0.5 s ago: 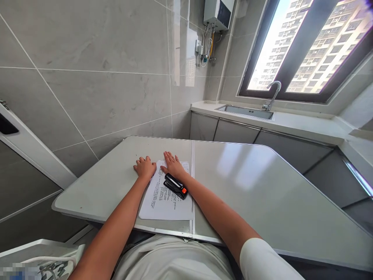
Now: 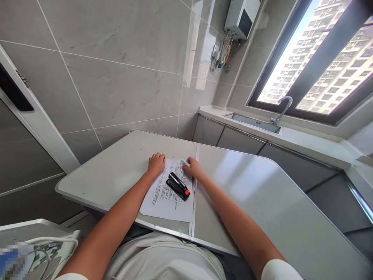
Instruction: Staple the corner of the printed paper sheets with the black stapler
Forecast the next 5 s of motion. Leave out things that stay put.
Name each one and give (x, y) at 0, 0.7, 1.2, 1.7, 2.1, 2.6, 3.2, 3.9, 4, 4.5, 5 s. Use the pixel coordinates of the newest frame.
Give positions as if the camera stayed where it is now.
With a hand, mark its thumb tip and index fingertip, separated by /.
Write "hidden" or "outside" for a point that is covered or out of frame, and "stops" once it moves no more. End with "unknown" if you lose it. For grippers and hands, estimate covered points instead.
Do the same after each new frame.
black stapler with orange button: (178, 186) (178, 186) (178, 186) (200, 183) (203, 172) (199, 175) (200, 178) (200, 171) (200, 170) (194, 174) (211, 163)
printed paper sheets: (170, 192) (176, 192) (190, 188) (197, 196) stops
left hand: (164, 160)/(165, 160) (164, 158)/(164, 152) (171, 161)/(174, 160) (183, 177)/(189, 177) (184, 180)/(190, 173) (187, 179)/(186, 177) (184, 181)/(181, 177) (179, 159)/(183, 158) (179, 158)/(185, 161) (182, 168)/(186, 169) (181, 161)/(181, 164)
right hand: (184, 166)/(187, 164) (197, 180)/(192, 182) (205, 187)/(203, 183) (189, 190)/(193, 183) (198, 177)/(195, 168) (194, 181)/(193, 168) (208, 179)/(216, 186) (198, 175)/(196, 168) (201, 174)/(195, 168) (195, 180)/(187, 179) (208, 166)/(209, 160)

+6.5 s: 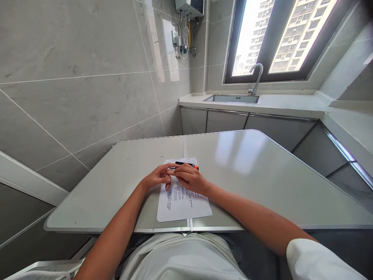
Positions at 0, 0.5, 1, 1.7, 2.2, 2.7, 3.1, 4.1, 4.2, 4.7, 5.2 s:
black stapler with orange button: (186, 166) (186, 166) (186, 166) (186, 166) (186, 166) (185, 167) (184, 167) (186, 165) (191, 158) (209, 164) (201, 169)
printed paper sheets: (183, 192) (183, 192) (183, 192) (183, 192) (183, 192) (183, 192) (183, 192) (183, 192) (184, 191) (184, 185) (182, 185)
left hand: (171, 181)/(179, 166) (158, 162)/(161, 160) (161, 164)/(163, 159) (159, 161)/(165, 160) (157, 165)/(162, 164) (170, 167)/(171, 167) (172, 169)/(174, 170) (176, 169)/(176, 164) (179, 175)/(179, 165) (178, 175)/(176, 165) (180, 177)/(182, 169)
right hand: (177, 176)/(172, 179) (211, 155)/(208, 155) (208, 154)/(205, 155) (207, 154)/(204, 155) (204, 153)/(201, 153) (184, 171)/(183, 165) (186, 169)/(184, 165) (186, 169)/(183, 162) (191, 161)/(189, 155) (209, 169)/(203, 162) (197, 174)/(191, 167)

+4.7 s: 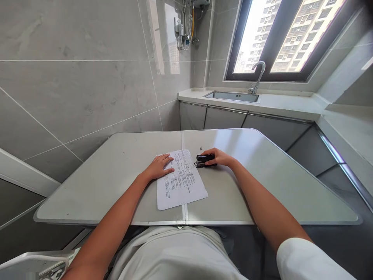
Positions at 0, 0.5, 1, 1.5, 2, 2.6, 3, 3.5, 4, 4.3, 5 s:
black stapler with orange button: (206, 160) (198, 165) (195, 166) (194, 167) (193, 167) (192, 168) (190, 171) (197, 166) (202, 156) (198, 149) (188, 168)
printed paper sheets: (180, 180) (179, 180) (177, 180) (177, 181) (178, 181) (178, 181) (178, 181) (178, 181) (176, 181) (177, 181) (188, 183)
left hand: (174, 170)/(173, 160) (176, 172)/(179, 164) (181, 178)/(187, 169) (181, 181)/(188, 169) (182, 180)/(188, 169) (182, 180)/(188, 170) (182, 180)/(189, 169) (182, 180)/(188, 172) (181, 180)/(188, 175) (181, 179)/(186, 172) (167, 156)/(167, 158)
right hand: (205, 165)/(200, 158) (194, 170)/(188, 163) (191, 170)/(186, 165) (189, 171)/(184, 165) (188, 172)/(183, 168) (189, 172)/(183, 168) (191, 173)/(187, 173) (200, 172)/(199, 167) (206, 159)/(204, 157) (200, 153)/(202, 152) (192, 174)/(194, 172)

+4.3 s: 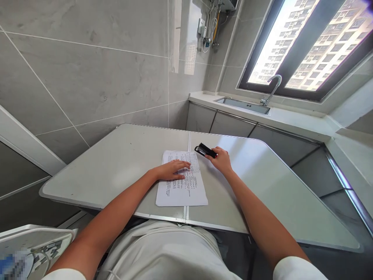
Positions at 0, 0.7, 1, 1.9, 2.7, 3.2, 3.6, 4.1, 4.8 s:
black stapler with orange button: (206, 151) (193, 168) (216, 174) (203, 178) (193, 178) (172, 163) (172, 164) (172, 164) (191, 170)
printed paper sheets: (181, 179) (191, 183) (209, 186) (198, 193) (189, 193) (167, 174) (167, 175) (168, 177) (188, 182)
left hand: (185, 177)/(191, 172) (174, 153)/(173, 155) (174, 154)/(175, 156) (175, 155)/(175, 158) (175, 156)/(175, 158) (157, 146)/(159, 149) (160, 154)/(158, 151) (162, 156)/(160, 157) (173, 164)/(176, 165)
right hand: (207, 155)/(209, 155) (197, 175)/(199, 173) (217, 177)/(219, 176) (187, 167)/(182, 159) (179, 165)/(177, 156) (168, 148)/(168, 143) (180, 155)/(184, 152) (186, 164)/(183, 161) (202, 168)/(199, 172)

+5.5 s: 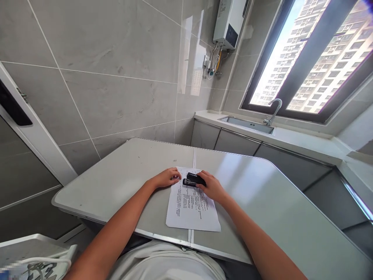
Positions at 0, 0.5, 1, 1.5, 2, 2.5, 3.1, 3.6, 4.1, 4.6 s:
left hand: (178, 181)/(182, 181) (180, 185)/(181, 182) (181, 186)/(180, 183) (181, 185)/(180, 182) (180, 184)/(179, 181) (181, 168)/(181, 165) (183, 174)/(183, 174) (182, 170)/(179, 173) (185, 182)/(183, 184) (185, 184)/(184, 187)
right hand: (198, 184)/(196, 180) (197, 178)/(197, 177) (202, 182)/(206, 190) (204, 177)/(214, 185) (196, 178)/(198, 175) (202, 177)/(197, 173) (197, 180)/(191, 180) (198, 182)/(199, 178) (188, 188)/(183, 184) (190, 186)/(184, 187)

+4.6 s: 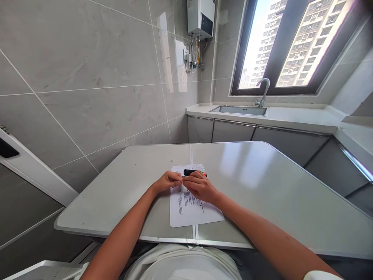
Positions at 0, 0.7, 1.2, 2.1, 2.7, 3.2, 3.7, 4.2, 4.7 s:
left hand: (182, 184)/(182, 186) (168, 170)/(170, 171) (170, 166)/(174, 160) (176, 166)/(179, 162) (167, 164)/(169, 164) (177, 173)/(179, 173) (181, 177)/(182, 177) (179, 178)/(181, 178) (179, 174)/(179, 174)
right hand: (187, 185)/(182, 187) (214, 166)/(214, 166) (217, 166)/(214, 166) (217, 164)/(214, 165) (209, 161)/(207, 164) (193, 174)/(191, 173) (193, 175)/(192, 173) (193, 175)/(195, 177) (193, 175)/(194, 177)

